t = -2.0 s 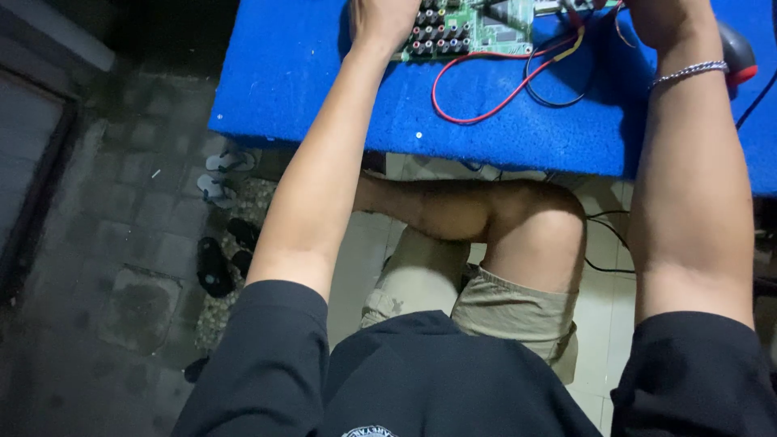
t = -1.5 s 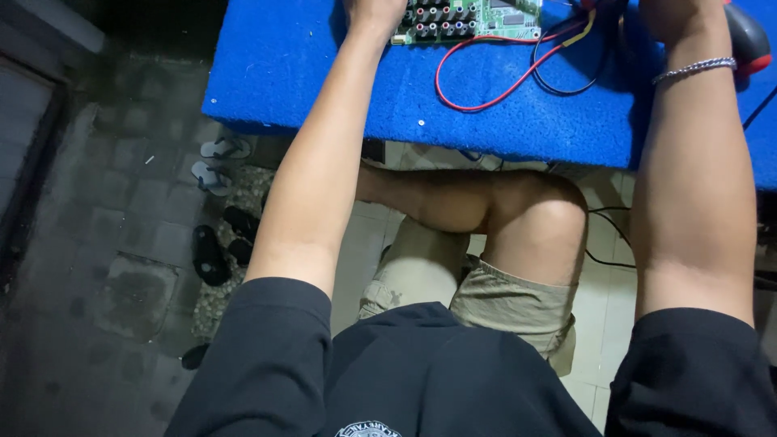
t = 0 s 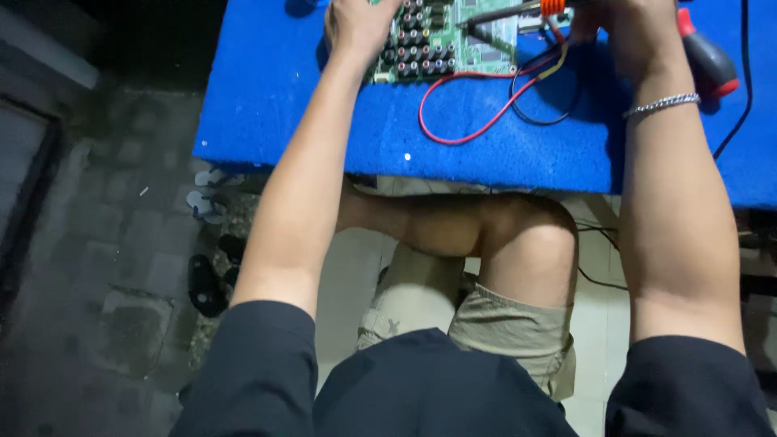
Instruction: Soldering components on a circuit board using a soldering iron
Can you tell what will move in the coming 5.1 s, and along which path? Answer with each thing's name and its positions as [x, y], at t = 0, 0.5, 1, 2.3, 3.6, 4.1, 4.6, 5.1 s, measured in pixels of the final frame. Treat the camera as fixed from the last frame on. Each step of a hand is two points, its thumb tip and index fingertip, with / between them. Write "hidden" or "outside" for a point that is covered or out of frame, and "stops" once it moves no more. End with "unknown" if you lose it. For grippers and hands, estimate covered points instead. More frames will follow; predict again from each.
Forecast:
orange-handled soldering iron: [568, 4] [576, 1] [576, 1] [577, 3] [576, 5] outside [578, 5] [576, 6]
left hand: outside [398, 0]/outside stops
right hand: outside/[585, 7] outside outside outside outside outside outside [591, 0]/outside

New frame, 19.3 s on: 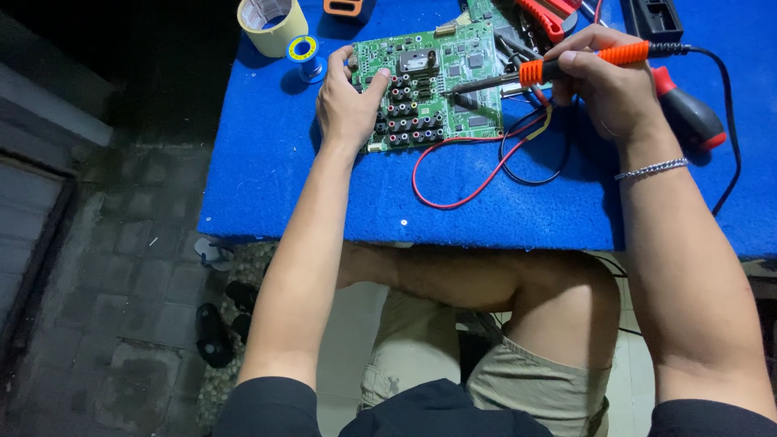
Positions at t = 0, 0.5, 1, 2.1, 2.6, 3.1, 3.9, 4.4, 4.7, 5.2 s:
orange-handled soldering iron: [549, 69] [554, 69] [553, 70] [550, 69] [552, 69] [573, 48] outside [495, 1] [458, 32] [497, 11]
blue and yellow solder spool: [306, 59] [306, 59] [306, 59] [306, 59] [306, 59] [306, 59] [306, 61] [406, 90] [408, 86] [399, 97]
left hand: [384, 72]/[352, 50] [384, 71]/[351, 50] [384, 72]/[352, 50] [383, 71]/[352, 50] [384, 71]/[351, 50] [369, 70]/[333, 44] [325, 58]/[302, 32] [431, 91]/[431, 70] [433, 91]/[431, 68] [416, 97]/[414, 83]
right hand: [563, 59]/[556, 58] [567, 59]/[561, 57] [566, 59]/[560, 58] [565, 60]/[560, 59] [565, 59]/[561, 59] [591, 37]/[580, 38] outside [476, 38]/outside [449, 61]/[446, 34] [488, 30]/[486, 9]

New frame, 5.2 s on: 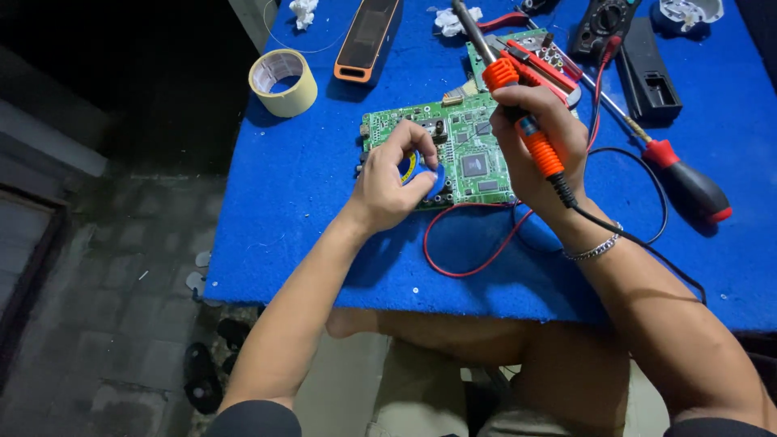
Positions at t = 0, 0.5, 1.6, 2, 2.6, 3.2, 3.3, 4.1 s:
orange-handled soldering iron: [511, 97] [600, 80] [561, 116] [559, 116] [559, 121] [563, 141] [565, 141] [569, 137]
left hand: [429, 170]/[428, 157] [417, 158]/[414, 159] stops
right hand: [502, 112]/[501, 97] [629, 52]/[601, 69] [571, 90]/[567, 105] [571, 90]/[565, 104] [566, 99]/[552, 110] [572, 123]/[562, 136] [573, 124]/[564, 134] [579, 118]/[567, 129]

